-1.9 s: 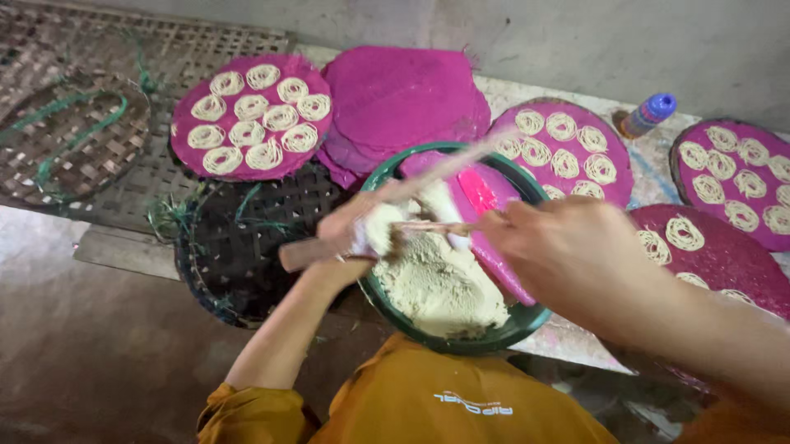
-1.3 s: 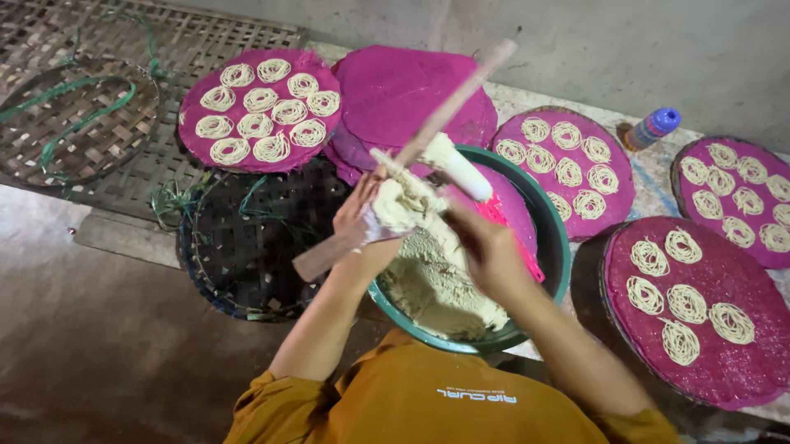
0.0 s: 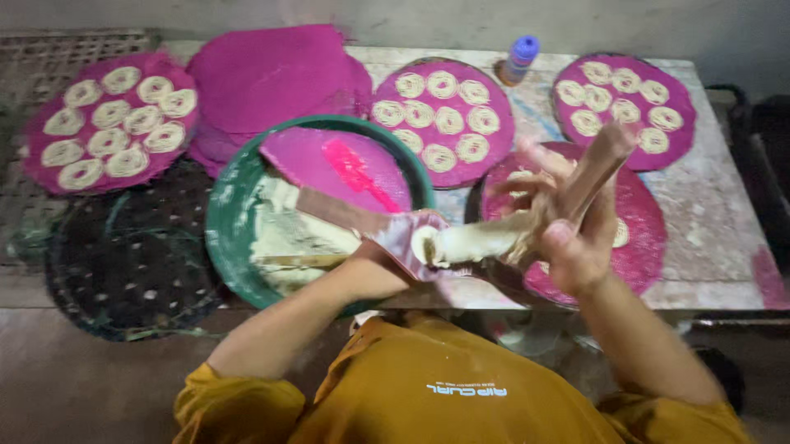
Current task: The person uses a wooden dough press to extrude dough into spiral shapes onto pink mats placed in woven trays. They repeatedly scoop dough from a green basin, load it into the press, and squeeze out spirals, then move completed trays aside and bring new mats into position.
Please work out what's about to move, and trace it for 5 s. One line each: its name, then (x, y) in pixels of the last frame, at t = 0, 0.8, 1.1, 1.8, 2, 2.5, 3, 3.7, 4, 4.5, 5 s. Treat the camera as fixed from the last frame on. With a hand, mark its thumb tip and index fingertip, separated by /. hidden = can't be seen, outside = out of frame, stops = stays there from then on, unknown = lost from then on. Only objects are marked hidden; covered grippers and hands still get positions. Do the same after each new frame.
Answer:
wooden dough press: (475, 234) (713, 262) outside (699, 218) (702, 219) (663, 197) (652, 195) (659, 201) (662, 198) (737, 203) (755, 198)
tray with dark pink mat and dough spirals: (574, 224) (574, 224) (585, 226) (585, 207) stops
left hand: (444, 287)/(437, 239) (655, 267)/(665, 223) (552, 255)/(526, 228) (605, 146)/(649, 136) (633, 173)/(670, 136) (588, 151)/(602, 137) (573, 144)/(586, 142) (590, 142)/(612, 144) (583, 203)/(571, 198) (668, 152)/(660, 134) (685, 139)/(698, 139)
right hand: (547, 231)/(576, 146) (770, 350)/(700, 284) outside/(769, 248) (783, 253)/(678, 259) (770, 247)/(678, 270) (713, 220)/(678, 251) (696, 217)/(680, 256) (706, 226)/(685, 256) (713, 224)/(685, 246) outside/(726, 260) outside/(773, 268)

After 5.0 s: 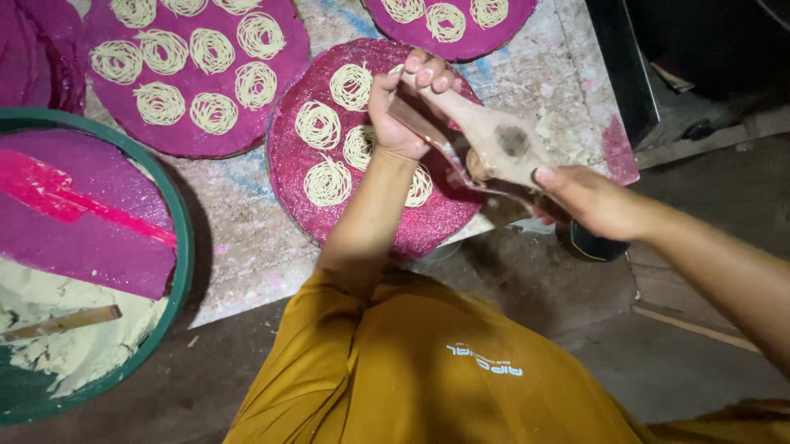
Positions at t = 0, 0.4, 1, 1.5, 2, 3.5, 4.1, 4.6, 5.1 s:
wooden dough press: (496, 144) (509, 132) (512, 131) (539, 118) (478, 98) (470, 59) (509, 114) (507, 101) (515, 89)
left hand: (394, 77)/(409, 74) (411, 57)/(423, 62) (423, 52)/(461, 64) (448, 185)/(464, 137) (350, 9)/(382, 26) (400, 53)/(416, 64) (385, 18)/(439, 21) (393, 15)/(424, 50) (405, 4)/(433, 37)
right hand: (544, 169)/(538, 218) (554, 158)/(553, 199) (558, 162)/(554, 192) (580, 151)/(567, 174) (526, 114)/(521, 163) (517, 85)/(522, 112) (567, 117)/(540, 164) (552, 115)/(551, 149) (566, 104)/(564, 135)

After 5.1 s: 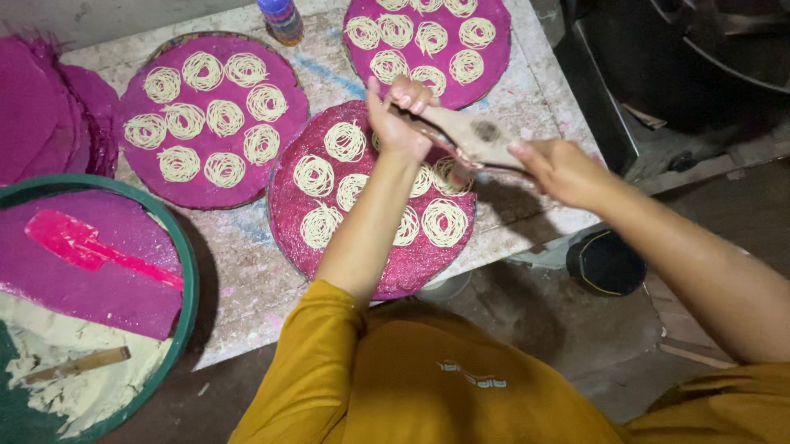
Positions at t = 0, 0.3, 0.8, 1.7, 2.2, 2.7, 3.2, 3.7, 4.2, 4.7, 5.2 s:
wooden dough press: (469, 136) (474, 119) (511, 100) (518, 167) (523, 162) stops
tray with dark pink mat and dough spirals: (372, 201) (372, 201) (372, 201) (372, 201) (372, 203) (118, 213) outside outside outside outside outside
left hand: (371, 73)/(395, 98) (377, 61)/(411, 73) (438, 117)/(430, 101) (282, 276)/(277, 256) (285, 256)/(277, 236) outside outside outside outside outside outside
right hand: (514, 146)/(521, 172) (517, 134)/(530, 159) (548, 128)/(545, 154) (529, 210)/(551, 195) (465, 221)/(465, 195) (268, 253)/(256, 213) (20, 354)/outside outside outside outside outside

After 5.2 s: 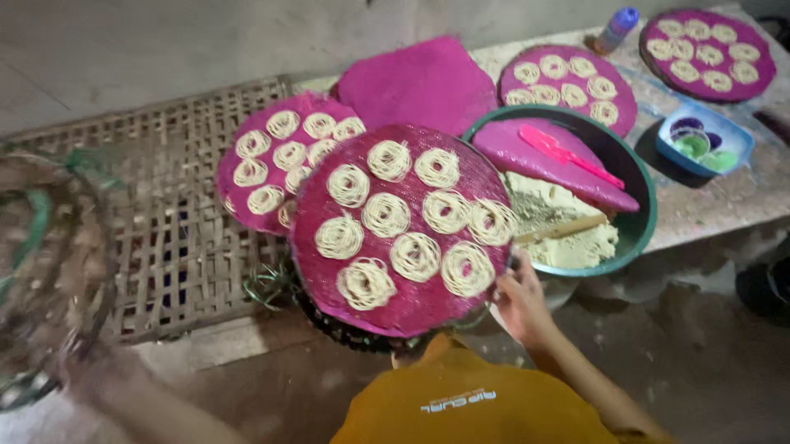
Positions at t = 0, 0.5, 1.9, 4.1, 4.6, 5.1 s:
wooden dough press: outside outside outside outside outside (721, 167)
tray with dark pink mat and dough spirals: (401, 231) (225, 295) (209, 285) stops
woven bamboo tray with green cords: (31, 277) outside (625, 148) (717, 127) stops
round pink mat: (417, 86) (417, 86) (417, 86) hidden (658, 146) (717, 141)
left hand: (37, 357)/(47, 331) outside (520, 251)/(495, 211) unknown
right hand: (499, 279)/(507, 251) (313, 277)/(311, 256) (717, 243)/(737, 211) outside/(726, 45) (750, 133)/(761, 106) outside

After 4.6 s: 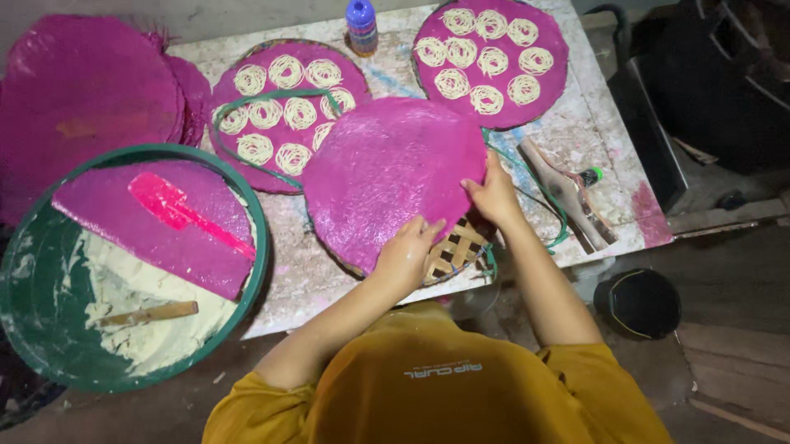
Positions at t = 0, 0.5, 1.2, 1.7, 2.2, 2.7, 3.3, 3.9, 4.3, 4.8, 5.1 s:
wooden dough press: (565, 194) (558, 184) (486, 191) (247, 396) (90, 344) (52, 297) (60, 281) (10, 285) (120, 257) (115, 237) (40, 250)
flat wooden dough stick: (148, 314) (148, 314) (148, 314) (148, 314) (197, 218) (186, 283) (175, 263) (159, 237) (143, 233) (40, 234) (145, 239)
round pink mat: (393, 181) (411, 193) (416, 174) stops
left hand: (440, 249)/(444, 221) (421, 287)/(427, 264) (375, 275)/(361, 203) (200, 387)/(211, 371) outside/(20, 358) (67, 317)/(59, 302) (71, 297)/(53, 285) (22, 292)/outside (111, 266)/(67, 239) (119, 258)/(84, 238) (61, 269)/(43, 255)
right hand: (465, 180)/(479, 148) (554, 214)/(584, 190) (510, 270)/(520, 255) (232, 384)/(263, 340) (143, 174)/(134, 181) (196, 287)/(188, 282) (135, 236)/(147, 222) (137, 243)/(133, 239) (114, 242)/(102, 235) (121, 247)/(32, 239) (180, 247)/(122, 234)

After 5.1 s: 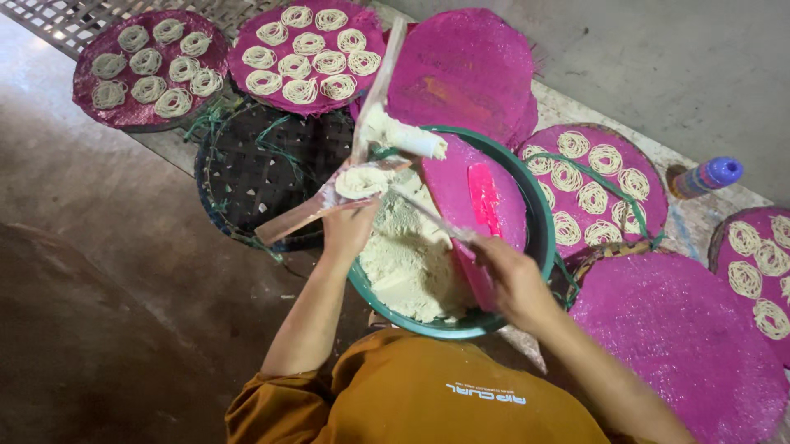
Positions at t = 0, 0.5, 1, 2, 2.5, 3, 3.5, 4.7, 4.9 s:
wooden dough press: (364, 166) (376, 169) (380, 186) (608, 317) (713, 432) (748, 395) (706, 386) (676, 354) (684, 349)
flat wooden dough stick: (432, 216) (419, 218) (435, 222) (441, 280) (445, 312) stops
left hand: (386, 199)/(382, 179) (397, 189)/(381, 156) (385, 187)/(359, 143) (526, 349)/(549, 341) (669, 437)/(686, 402) (678, 424)/(702, 379) (626, 278)/(647, 282) (610, 259)/(634, 282) (595, 299)/(611, 317)
right hand: (487, 260)/(469, 224) (462, 252)/(450, 222) (469, 241)/(456, 219) (736, 327)/(722, 241) outside outside/(753, 438) (758, 431)/outside (744, 406)/(705, 426) (747, 402)/(701, 413)

